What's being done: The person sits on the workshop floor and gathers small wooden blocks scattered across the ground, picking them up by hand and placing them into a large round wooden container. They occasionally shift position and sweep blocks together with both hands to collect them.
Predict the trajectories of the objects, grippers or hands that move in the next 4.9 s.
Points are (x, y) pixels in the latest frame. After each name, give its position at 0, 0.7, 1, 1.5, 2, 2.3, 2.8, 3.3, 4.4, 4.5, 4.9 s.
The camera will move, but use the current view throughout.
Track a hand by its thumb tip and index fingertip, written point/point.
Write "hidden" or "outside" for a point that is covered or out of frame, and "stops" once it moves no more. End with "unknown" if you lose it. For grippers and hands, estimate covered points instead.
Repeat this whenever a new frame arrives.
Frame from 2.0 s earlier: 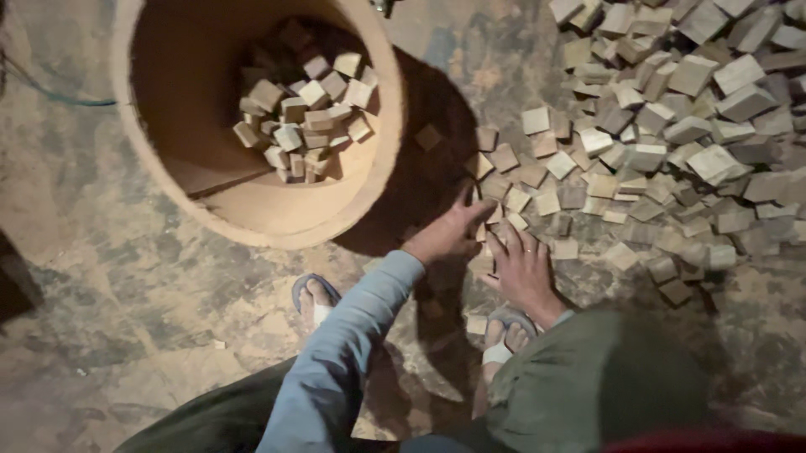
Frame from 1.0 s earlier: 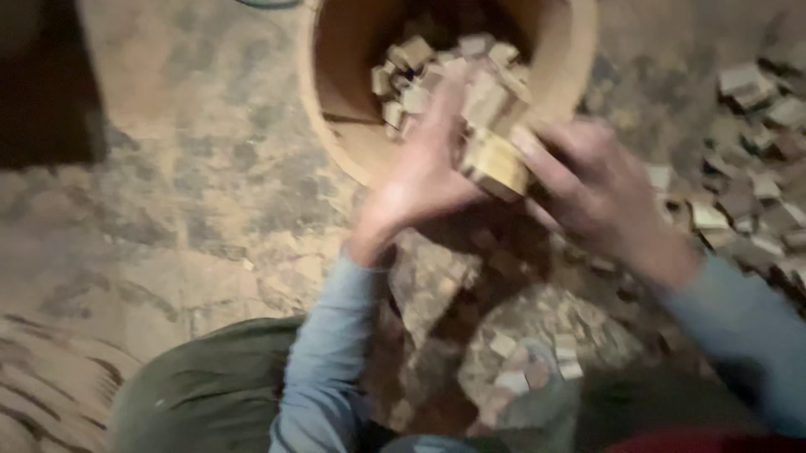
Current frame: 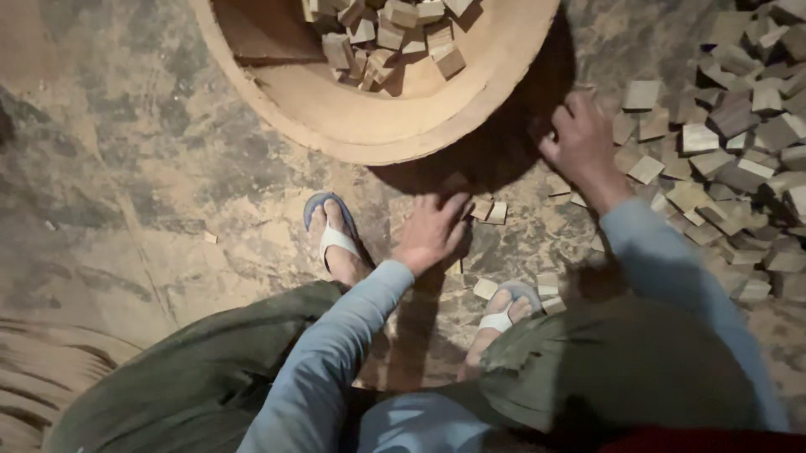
handful of wooden blocks: (484, 210) (513, 218) (512, 212) (526, 209) (538, 215) (460, 44) hidden hidden hidden hidden hidden
few tan wooden blocks: hidden hidden hidden (583, 166) (597, 166) (596, 167) (636, 163) (424, 110) hidden hidden hidden
yellowish wooden block: (581, 131) (581, 131) (581, 131) (581, 131) (581, 131) (581, 131) (581, 131) hidden (604, 108) (638, 82) (401, 26)
pale wooden block: hidden (541, 164) (558, 157) (554, 138) (554, 138) (554, 138) (554, 138) (554, 138) (573, 114) (580, 111) (586, 133)
left hand: (462, 225)/(460, 196) (484, 209)/(511, 197) (494, 224)/(510, 196) (507, 229)/(537, 213) (522, 234)/(545, 193) (447, 85)/outside (461, 283)/(476, 272) (450, 206)/(463, 190) (562, 143)/(587, 114) (563, 141)/(591, 110) (583, 186)/(580, 141)
right hand: (542, 137)/(555, 127) (548, 187)/(536, 164) (560, 187)/(549, 165) (571, 199)/(560, 169) (572, 210)/(560, 185) (578, 202)/(576, 184) (631, 175)/(649, 155) (573, 142)/(565, 54) (597, 117)/(617, 82) (620, 93)/(653, 57) (554, 79)/outside

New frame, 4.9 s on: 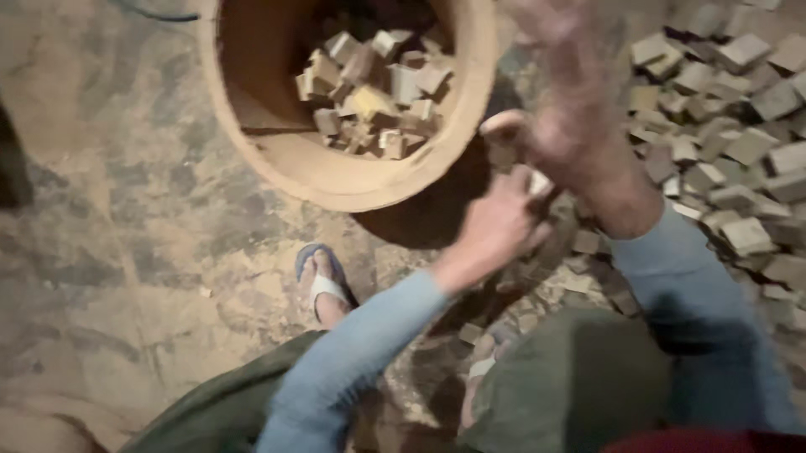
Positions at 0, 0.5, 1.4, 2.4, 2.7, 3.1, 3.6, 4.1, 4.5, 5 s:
handful of wooden blocks: hidden hidden (523, 262) (515, 285) (532, 276) (522, 285) (526, 283) (531, 277) (557, 233) hidden
left hand: (543, 229)/(535, 191) (425, 175)/(433, 101) (469, 164)/(499, 147) (475, 295)/(537, 255) (483, 283)/(538, 250) (484, 280)/(532, 254) (499, 276)/(541, 259) (504, 279)/(546, 258) (540, 211)/(577, 204) (480, 305)/(529, 262)
right hand: (490, 138)/(527, 20) (661, 309)/(687, 302) (552, 305)/(602, 307) (493, 313)/(507, 295) (512, 296)/(533, 271) (506, 291)/(534, 283) (513, 295)/(589, 278) (514, 290)/(556, 258) (550, 241)/(585, 221) (545, 247)/(616, 224)

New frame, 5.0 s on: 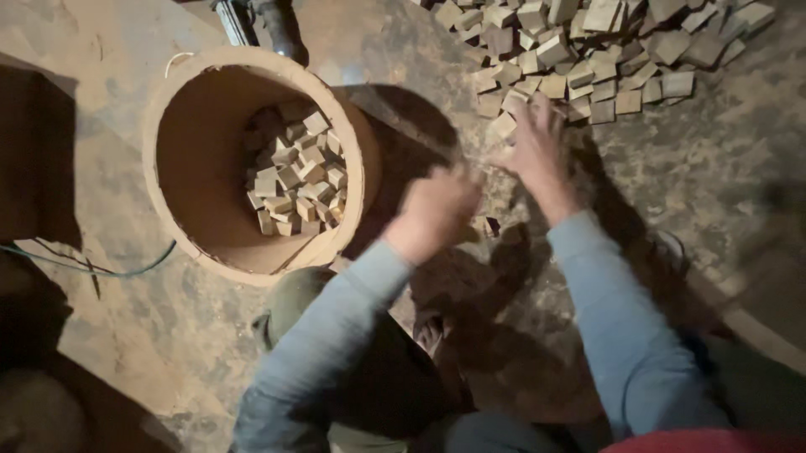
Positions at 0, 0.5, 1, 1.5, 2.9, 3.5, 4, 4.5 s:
handful of wooden blocks: hidden hidden (518, 168) (514, 182) (509, 181) (458, 139) (315, 178) hidden
left hand: (472, 241)/(471, 181) (510, 101)/(512, 51) (496, 151)/(494, 119) (503, 185)/(512, 142) (505, 177)/(516, 138) (451, 175)/(448, 111) (300, 190)/(293, 134) (456, 215)/(464, 168)
right hand: (487, 161)/(513, 97) (499, 164)/(511, 120) (524, 149)/(536, 103) (525, 176)/(534, 143) (525, 204)/(515, 171) (457, 181)/(480, 120) (377, 244)/(367, 196) (493, 225)/(487, 210)

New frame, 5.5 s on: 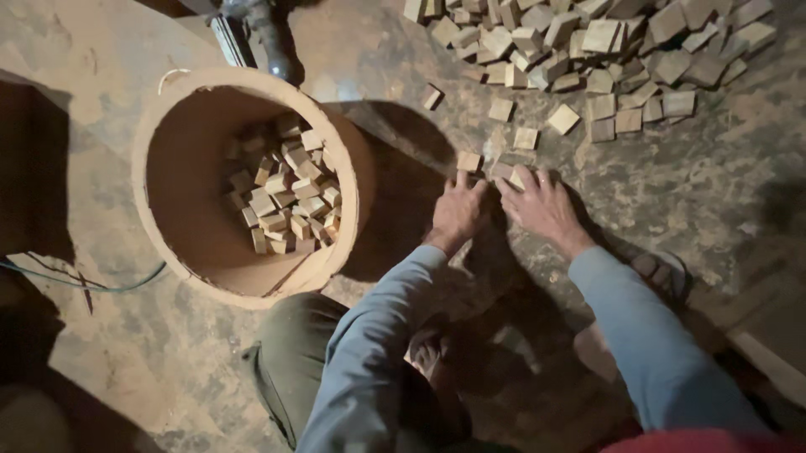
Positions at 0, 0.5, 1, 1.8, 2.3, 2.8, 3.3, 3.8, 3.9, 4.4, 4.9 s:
few tan wooden blocks: (474, 191) (282, 156) hidden hidden hidden hidden hidden hidden hidden hidden hidden
pair of wooden blocks: (511, 174) (495, 152) (358, 164) hidden hidden hidden hidden hidden hidden hidden hidden
tan wooden block: (469, 161) (469, 161) (469, 161) (469, 161) (469, 161) (470, 157) (400, 96) hidden hidden hidden hidden
few pale wooden blocks: hidden (526, 245) (526, 245) (533, 196) (564, 180) (563, 116) (477, 134) hidden hidden hidden hidden
left hand: (488, 215)/(488, 180) (327, 199)/(295, 146) (248, 84)/(225, 68) (453, 204)/(450, 198) (458, 234)/(465, 210) (475, 168)/(480, 145) (407, 135)/(386, 90) (276, 121)/(231, 77) (331, 117)/(292, 75) (380, 124)/(352, 83) (377, 127)/(348, 93)
right hand: (503, 204)/(492, 173) (498, 184)/(480, 150) (371, 218)/(351, 136) (506, 207)/(510, 182) (543, 176)/(551, 163) (541, 134)/(555, 98) (454, 112)/(467, 85) (451, 86)/(452, 66) (521, 57)/(540, 19) (523, 132)/(535, 78) (500, 223)/(477, 198)

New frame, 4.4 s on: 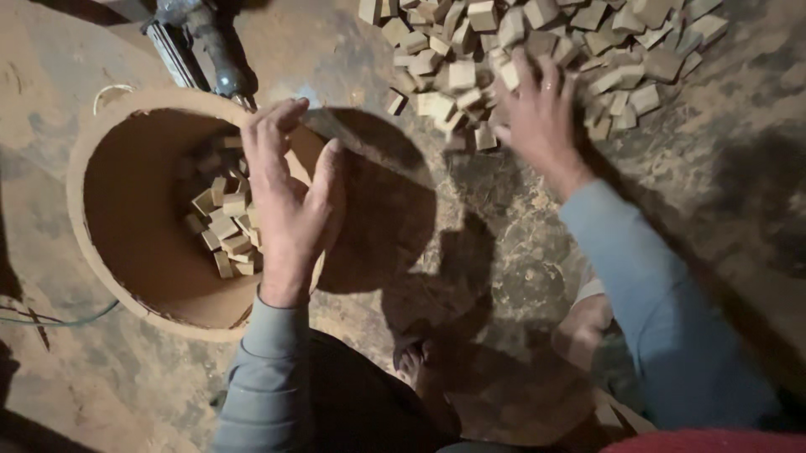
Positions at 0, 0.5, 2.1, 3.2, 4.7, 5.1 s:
handful of wooden blocks: hidden (463, 185) (492, 223) (316, 188) hidden hidden
left hand: (336, 147)/(301, 105) (333, 150)/(297, 118) (431, 230)/(432, 182) (323, 210)/(327, 171) unknown
right hand: (490, 132)/(498, 77) (473, 225)/(448, 201) (529, 249)/(563, 180) (349, 199)/(336, 178) (500, 235)/(511, 162) (488, 261)/(504, 187)

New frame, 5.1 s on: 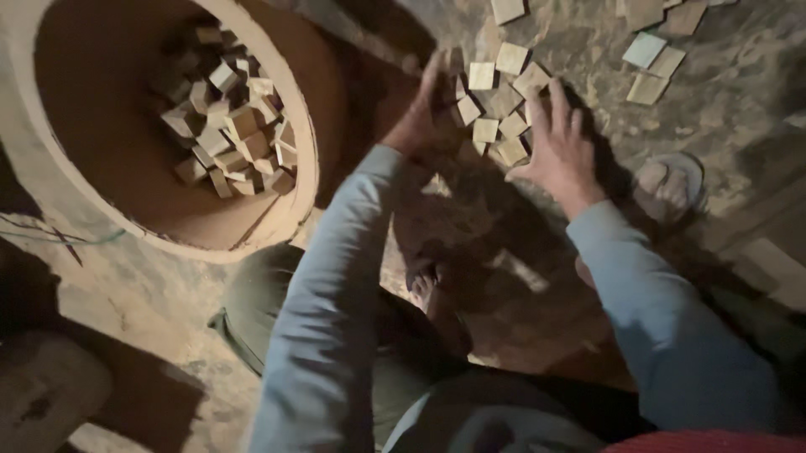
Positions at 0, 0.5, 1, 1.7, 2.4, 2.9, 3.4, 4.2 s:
handful of wooden blocks: (494, 116) (488, 109) (489, 115) (352, 38) hidden hidden hidden hidden
handful of wooden blocks: hidden hidden hidden hidden hidden (482, 128) (500, 128) (489, 129)
left hand: (474, 125)/(449, 28) (488, 139)/(480, 51) (503, 138)/(498, 66) (357, 54)/outside (484, 180)/(468, 100) (424, 116)/(401, 57) (409, 98)/(386, 49) (465, 168)/(448, 77)
right hand: (512, 177)/(539, 85) (490, 162)/(502, 88) (490, 148)/(495, 92) (354, 145)/(371, 43) outside (513, 129)/(523, 80) (525, 35)/outside (501, 182)/(532, 99)

